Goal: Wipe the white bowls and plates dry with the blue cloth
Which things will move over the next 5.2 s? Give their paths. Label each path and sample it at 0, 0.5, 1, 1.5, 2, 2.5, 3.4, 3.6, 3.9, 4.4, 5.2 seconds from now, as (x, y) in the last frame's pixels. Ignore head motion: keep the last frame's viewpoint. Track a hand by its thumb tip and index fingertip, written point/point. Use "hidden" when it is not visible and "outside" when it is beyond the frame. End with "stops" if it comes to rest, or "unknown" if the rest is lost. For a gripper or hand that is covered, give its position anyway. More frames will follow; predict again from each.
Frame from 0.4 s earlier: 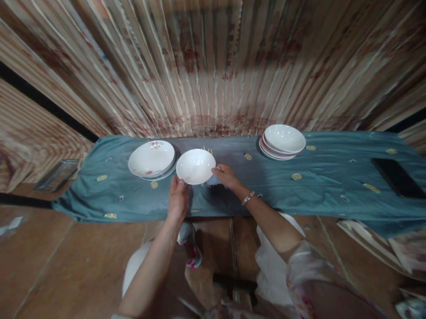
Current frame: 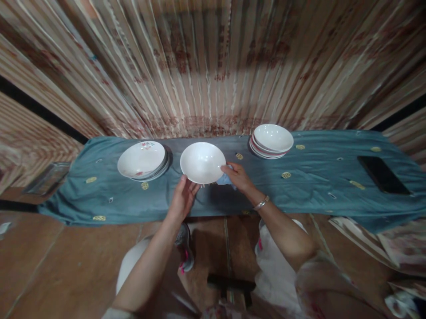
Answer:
white bowl: (203, 163) (224, 168) (227, 171) (229, 171) (232, 173) stops
blue cloth: (225, 180) (245, 185) (251, 172) (230, 173) (231, 175) (226, 179) (226, 169) (227, 169) (226, 172) (226, 176) (227, 170)
left hand: (187, 174)/(192, 173) (216, 176)/(216, 173) (220, 178)/(219, 178) (226, 179)/(223, 179) (227, 178)/(223, 176) (224, 177)/(217, 168) (227, 178)/(219, 169) stops
right hand: (220, 166)/(222, 173) (239, 172)/(240, 179) (249, 168)/(249, 172) (235, 177)/(234, 162) (241, 179)/(231, 175) (235, 185)/(225, 182) (228, 178)/(222, 170) (230, 179)/(225, 175) (232, 180)/(229, 182) (228, 183)/(222, 180) (231, 177)/(222, 164)

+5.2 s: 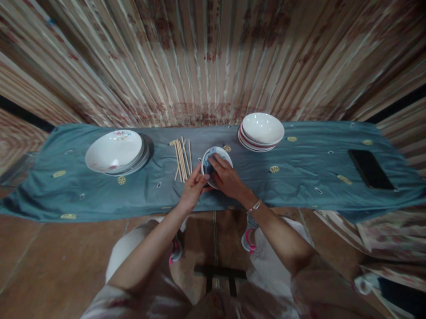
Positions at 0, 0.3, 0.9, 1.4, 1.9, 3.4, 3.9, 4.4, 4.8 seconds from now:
blue cloth: (210, 165) (212, 163) (217, 167) (212, 175) (209, 169) (220, 158) (222, 163) (221, 175) (216, 180)
right hand: (215, 172)/(206, 158) (218, 171)/(211, 157) (220, 173)/(217, 170) (216, 179)/(210, 181) (212, 176)/(202, 169) (227, 168)/(224, 161) (228, 172)/(224, 172) (225, 174)/(225, 181) (218, 178)/(219, 185)

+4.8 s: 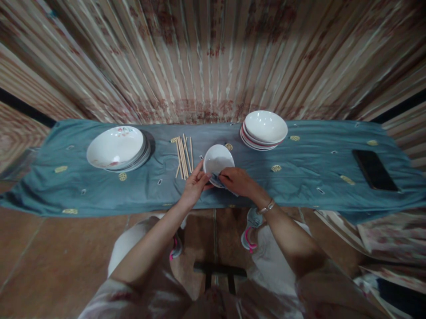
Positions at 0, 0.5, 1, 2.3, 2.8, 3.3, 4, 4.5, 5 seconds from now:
blue cloth: (217, 178) (214, 178) (210, 170) (214, 164) (215, 175) (214, 178) (213, 168) (211, 164) (207, 162)
right hand: (219, 176)/(220, 183) (213, 175)/(212, 182) (211, 174)/(203, 169) (220, 171)/(217, 169) (217, 176)/(217, 179) (212, 177)/(211, 182) (212, 170)/(206, 162) (212, 169)/(205, 154) (213, 171)/(202, 158)

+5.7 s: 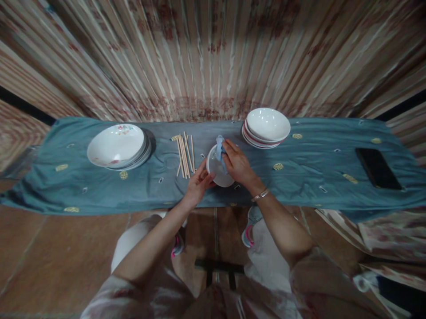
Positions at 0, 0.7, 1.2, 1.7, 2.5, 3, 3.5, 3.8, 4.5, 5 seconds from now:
blue cloth: (220, 150) (228, 157) (233, 167) (232, 177) (219, 178) (213, 168) (215, 161) (218, 163) (220, 169) (216, 168)
right hand: (223, 155)/(218, 142) (233, 163)/(230, 154) (237, 171)/(231, 165) (235, 179)/(230, 180) (220, 177)/(213, 172) (214, 171)/(207, 168) (219, 170)/(211, 163) (221, 170)/(215, 167) (216, 174)/(212, 176) (214, 172)/(207, 171)

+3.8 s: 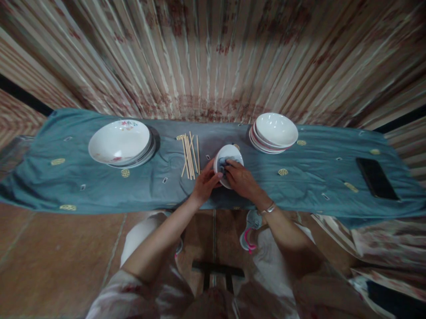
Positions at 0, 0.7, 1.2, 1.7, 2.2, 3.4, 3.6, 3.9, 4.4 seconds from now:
blue cloth: (224, 165) (226, 171) (222, 170) (221, 165) (224, 165) (224, 167) (226, 160) (228, 154) (234, 156)
right hand: (226, 172)/(220, 169) (222, 176)/(218, 178) (220, 175)/(213, 172) (222, 174)/(214, 163) (225, 174)/(220, 171) (224, 165)/(216, 158) (226, 163)/(220, 152) (230, 163)/(226, 150) (238, 164)/(234, 157)

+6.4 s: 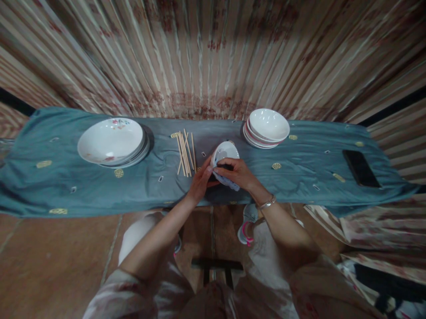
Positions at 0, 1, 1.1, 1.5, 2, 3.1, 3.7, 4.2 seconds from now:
blue cloth: (225, 179) (227, 181) (226, 181) (224, 173) (230, 182) (223, 157) (227, 153) (228, 164)
left hand: (213, 165)/(214, 156) (217, 168)/(215, 157) (217, 168)/(214, 157) (215, 166)/(215, 156) (218, 169)/(215, 157) stops
right hand: (212, 170)/(214, 171) (216, 176)/(215, 173) (215, 174)/(215, 171) (214, 161)/(221, 170) (219, 175)/(220, 178) (222, 160)/(218, 147) (229, 164)/(225, 150) (233, 168)/(228, 167)

